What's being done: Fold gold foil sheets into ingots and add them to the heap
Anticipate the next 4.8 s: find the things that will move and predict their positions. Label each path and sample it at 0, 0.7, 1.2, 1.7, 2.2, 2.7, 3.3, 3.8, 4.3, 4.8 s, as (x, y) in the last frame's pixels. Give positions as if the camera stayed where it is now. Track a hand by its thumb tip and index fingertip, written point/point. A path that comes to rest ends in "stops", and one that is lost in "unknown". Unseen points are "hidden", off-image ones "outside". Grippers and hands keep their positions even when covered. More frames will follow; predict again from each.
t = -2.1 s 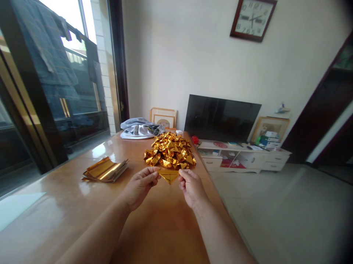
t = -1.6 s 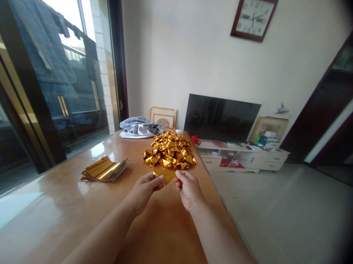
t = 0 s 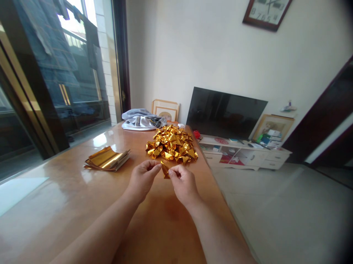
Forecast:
gold foil ingot: (165, 170) (163, 172) (165, 173) (165, 176) (162, 171) (166, 184) (167, 171) (170, 169) (170, 171) (168, 172)
left hand: (164, 165)/(162, 168) (160, 165)/(158, 169) (158, 161)/(161, 165) (161, 165)/(161, 170) (158, 163)/(156, 165) (167, 177)/(163, 176) (168, 169)/(168, 175) (169, 171)/(168, 174) (169, 171)/(168, 177) (167, 168)/(167, 175)
right hand: (170, 172)/(169, 174) (169, 175)/(166, 177) (170, 171)/(169, 175) (169, 173)/(170, 177) (172, 172)/(172, 176) (173, 179)/(175, 184) (177, 168)/(175, 170) (177, 167)/(176, 170) (177, 166)/(177, 170) (180, 164)/(179, 170)

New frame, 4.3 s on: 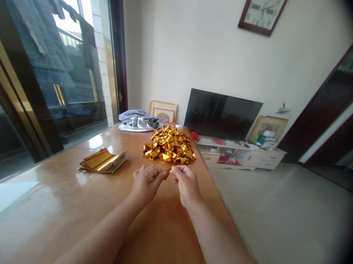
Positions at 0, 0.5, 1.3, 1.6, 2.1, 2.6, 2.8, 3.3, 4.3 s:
left hand: (167, 173)/(166, 179) (165, 170)/(165, 177) (167, 173)/(165, 181) (168, 176)/(167, 178) (164, 172)/(165, 172) (161, 171)/(162, 175) (163, 171)/(166, 174) (162, 172)/(159, 167) (160, 170)/(160, 166)
right hand: (174, 168)/(175, 172) (177, 166)/(177, 171) (176, 166)/(177, 172) (173, 169)/(175, 174) (173, 169)/(175, 173) (169, 177)/(171, 176) (172, 177)/(172, 176) (175, 170)/(176, 170) (172, 173)/(170, 167)

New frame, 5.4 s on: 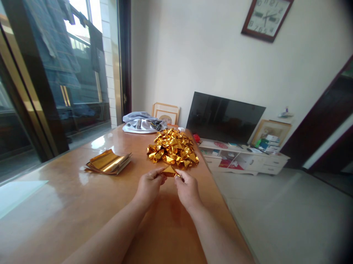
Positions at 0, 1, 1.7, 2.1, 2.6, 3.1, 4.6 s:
left hand: (167, 175)/(167, 168) (166, 175)/(167, 170) (164, 175)/(167, 172) (166, 177)/(166, 171) (165, 180)/(165, 178) stops
right hand: (177, 176)/(173, 170) (176, 177)/(174, 176) (176, 178)/(173, 181) (177, 176)/(175, 181) (179, 177)/(177, 183) (178, 177)/(178, 183) (180, 168)/(172, 176)

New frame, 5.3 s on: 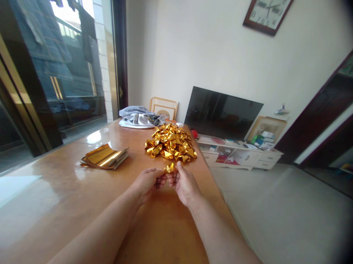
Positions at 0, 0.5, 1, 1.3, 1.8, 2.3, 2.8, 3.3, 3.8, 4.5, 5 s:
gold foil ingot: (170, 169) (164, 166) (169, 161) (166, 164) (163, 163) (161, 162) (159, 161) (156, 162) stops
left hand: (167, 171)/(166, 174) (161, 165)/(159, 168) (162, 165)/(162, 163) (154, 156)/(161, 160) (156, 157)/(165, 157) (156, 157)/(163, 158) (153, 156)/(161, 157) (153, 158)/(158, 157) (153, 160)/(157, 160) (151, 158)/(157, 159) (146, 154)/(157, 160)
right hand: (180, 162)/(171, 170) (182, 162)/(178, 171) (178, 168)/(175, 170) (176, 167)/(174, 168) (169, 163)/(169, 166) (167, 162)/(168, 165) (165, 162)/(167, 166) (162, 161)/(165, 167) (161, 164)/(163, 171) (163, 163)/(164, 169) (160, 163)/(161, 170)

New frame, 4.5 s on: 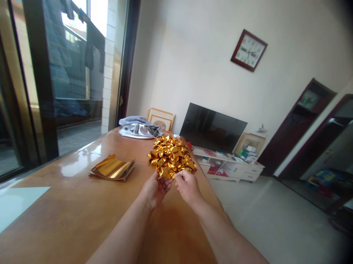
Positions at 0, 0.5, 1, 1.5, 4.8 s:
gold foil ingot: (167, 174) (166, 174) (171, 166) (168, 159) hidden
left hand: (162, 169)/(168, 171) (159, 166)/(168, 172) (147, 165)/(154, 169) (142, 166)/(147, 169) unknown
right hand: (175, 175)/(176, 180) (173, 175)/(174, 181) (178, 167)/(179, 171) (174, 154)/(173, 156) (183, 184)/(184, 194)

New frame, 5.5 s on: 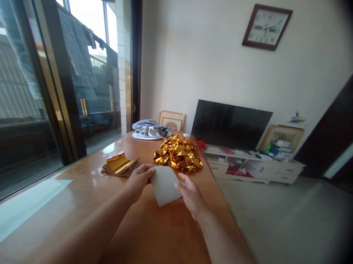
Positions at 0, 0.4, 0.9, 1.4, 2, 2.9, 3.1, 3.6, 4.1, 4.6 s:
gold foil sheet with white back: (165, 184) (166, 197) (168, 190) (169, 189) stops
left hand: (157, 170)/(155, 170) (159, 181)/(159, 175) (165, 211)/(166, 200) (163, 206)/(162, 209) (163, 200)/(160, 206) (160, 198)/(157, 202) (160, 198)/(157, 202) (159, 199)/(159, 197) (155, 200)/(165, 203) (168, 197)/(163, 202)
right hand: (177, 183)/(179, 173) (177, 196)/(173, 187) (178, 193)/(175, 190) (182, 192)/(180, 194) (177, 200)/(176, 205) (179, 196)/(181, 200) stops

